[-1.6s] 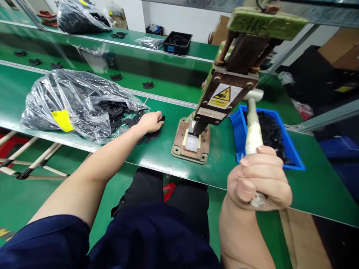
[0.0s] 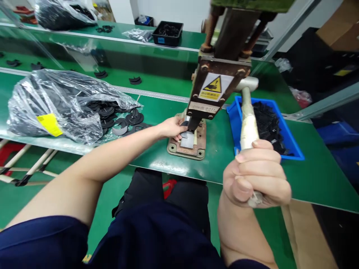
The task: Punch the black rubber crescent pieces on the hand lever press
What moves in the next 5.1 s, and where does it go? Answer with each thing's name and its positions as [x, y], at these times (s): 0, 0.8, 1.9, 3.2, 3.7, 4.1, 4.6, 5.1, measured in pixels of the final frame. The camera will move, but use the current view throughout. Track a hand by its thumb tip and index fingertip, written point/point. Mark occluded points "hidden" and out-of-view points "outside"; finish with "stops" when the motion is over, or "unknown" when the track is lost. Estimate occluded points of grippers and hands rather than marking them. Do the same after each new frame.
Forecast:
tape-wrapped press lever: [249, 131] [250, 127] [251, 128] [253, 129] [250, 128] [288, 109] outside outside
black rubber crescent piece: [186, 124] [186, 131] [186, 131] [186, 131] [186, 131] [185, 129] [178, 146] [178, 156]
black rubber crescent piece: hidden [118, 125] [151, 139] [178, 125] [178, 127] [176, 129] [164, 144] [166, 154]
small black spring clip: hidden hidden hidden hidden hidden hidden [188, 149] [189, 158]
left hand: [193, 131]/[187, 128] [119, 132]/[118, 126] [152, 138]/[154, 136] [186, 127]/[178, 129] [188, 128]/[180, 130] [189, 127]/[180, 130] [178, 143]/[171, 148] [183, 151]/[172, 155]

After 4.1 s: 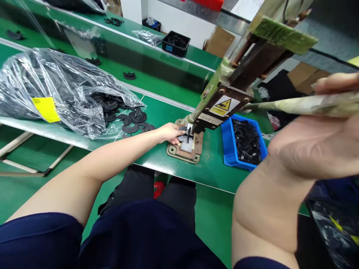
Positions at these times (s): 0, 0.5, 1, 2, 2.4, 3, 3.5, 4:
tape-wrapped press lever: [271, 133] [325, 115] stops
black rubber crescent piece: [188, 134] [187, 149] [188, 159] [196, 156] [176, 99] [182, 92] stops
black rubber crescent piece: [182, 134] [176, 147] [181, 159] [197, 163] [175, 100] [182, 94] stops
small black spring clip: hidden [192, 153] [192, 160] hidden hidden hidden hidden hidden
left hand: [190, 133]/[182, 135] [186, 147]/[176, 150] [189, 154]/[176, 156] [186, 152]/[177, 153] [174, 102]/[171, 105] [180, 129]/[175, 132] [179, 135]/[173, 136] [181, 137]/[178, 135]

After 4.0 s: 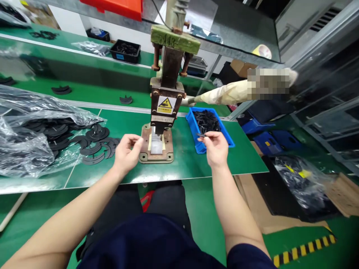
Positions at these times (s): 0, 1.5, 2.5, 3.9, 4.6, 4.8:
tape-wrapped press lever: [241, 91] [198, 127] [195, 129] stops
black rubber crescent piece: hidden hidden [121, 142] [141, 130] [151, 133] [152, 133]
small black spring clip: [203, 136] [154, 135] hidden hidden hidden hidden
left hand: [143, 140]/[141, 139] [152, 138]/[156, 138] [122, 151]/[124, 135] [144, 135]/[140, 128] [159, 135]/[149, 135] [159, 138]/[150, 135]
right hand: [205, 136]/[206, 134] [194, 153]/[197, 157] [186, 159]/[191, 163] stops

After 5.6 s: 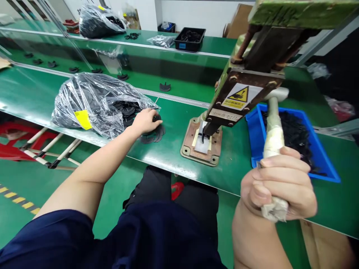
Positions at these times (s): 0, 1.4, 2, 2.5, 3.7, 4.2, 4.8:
tape-wrapped press lever: [274, 140] [269, 141] [267, 141] [267, 140] [310, 144] hidden hidden
black rubber crescent piece: [203, 136] [203, 136] [203, 136] [203, 136] [203, 135] [194, 149] [189, 160]
black rubber crescent piece: [156, 118] [191, 129] [196, 130] [195, 131] [195, 134] [179, 149] [178, 157]
small black spring clip: hidden hidden hidden hidden hidden [201, 153] [201, 164]
left hand: [162, 123]/[158, 117] [198, 131]/[192, 128] [201, 132]/[193, 131] [202, 132]/[193, 131] [202, 134]/[193, 134] [194, 148]/[184, 148] [193, 152]/[183, 151]
right hand: [257, 186]/[259, 188] [256, 183]/[260, 189] [259, 185]/[260, 188] [260, 185]/[261, 188] [298, 176]/[298, 164] [197, 156]/[202, 149] [194, 163]/[195, 158]

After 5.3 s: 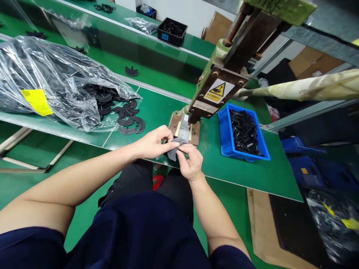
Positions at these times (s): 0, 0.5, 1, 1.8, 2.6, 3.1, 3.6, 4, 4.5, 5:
tape-wrapped press lever: [303, 88] [303, 88] [303, 88] [303, 88] [303, 88] [303, 88] [348, 89] [252, 126] [241, 127] [242, 128]
black rubber crescent piece: [178, 145] [168, 112] [165, 77] stops
black rubber crescent piece: [173, 150] [166, 112] [164, 79] stops
small black spring clip: hidden hidden hidden [237, 137] [202, 150] [193, 151] [185, 126] [187, 127] hidden hidden
left hand: [179, 145]/[170, 144] [169, 110]/[164, 115] [172, 100]/[168, 102] [172, 112]/[168, 115] [185, 145]/[187, 135] [186, 155]/[191, 152] [180, 127]/[184, 127] [183, 127]/[186, 129] [141, 107]/[135, 101] [133, 105]/[130, 107]
right hand: [178, 154]/[178, 150] [195, 158]/[195, 152] [224, 160]/[223, 156] [235, 135]/[239, 137] [205, 156]/[212, 143] [193, 158]/[202, 143] unknown

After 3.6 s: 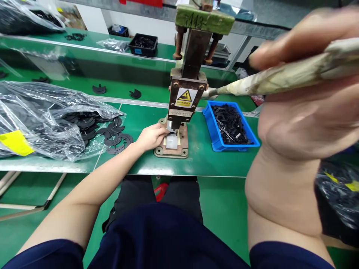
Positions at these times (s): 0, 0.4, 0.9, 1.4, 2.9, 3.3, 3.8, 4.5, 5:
tape-wrapped press lever: [278, 78] [218, 123] [211, 125] [212, 126] [216, 129] [214, 126] stops
black rubber crescent piece: hidden hidden [116, 119] [113, 119] [168, 131] stops
black rubber crescent piece: hidden hidden hidden hidden hidden hidden hidden [125, 119] [150, 126]
left hand: [165, 133]/[169, 133] [168, 133]/[172, 134] [124, 123]/[117, 118] [115, 122]/[113, 125] [174, 132]/[167, 129] [164, 134]/[162, 132] [133, 126]/[129, 123] [130, 127]/[124, 120] [154, 130]/[145, 127]

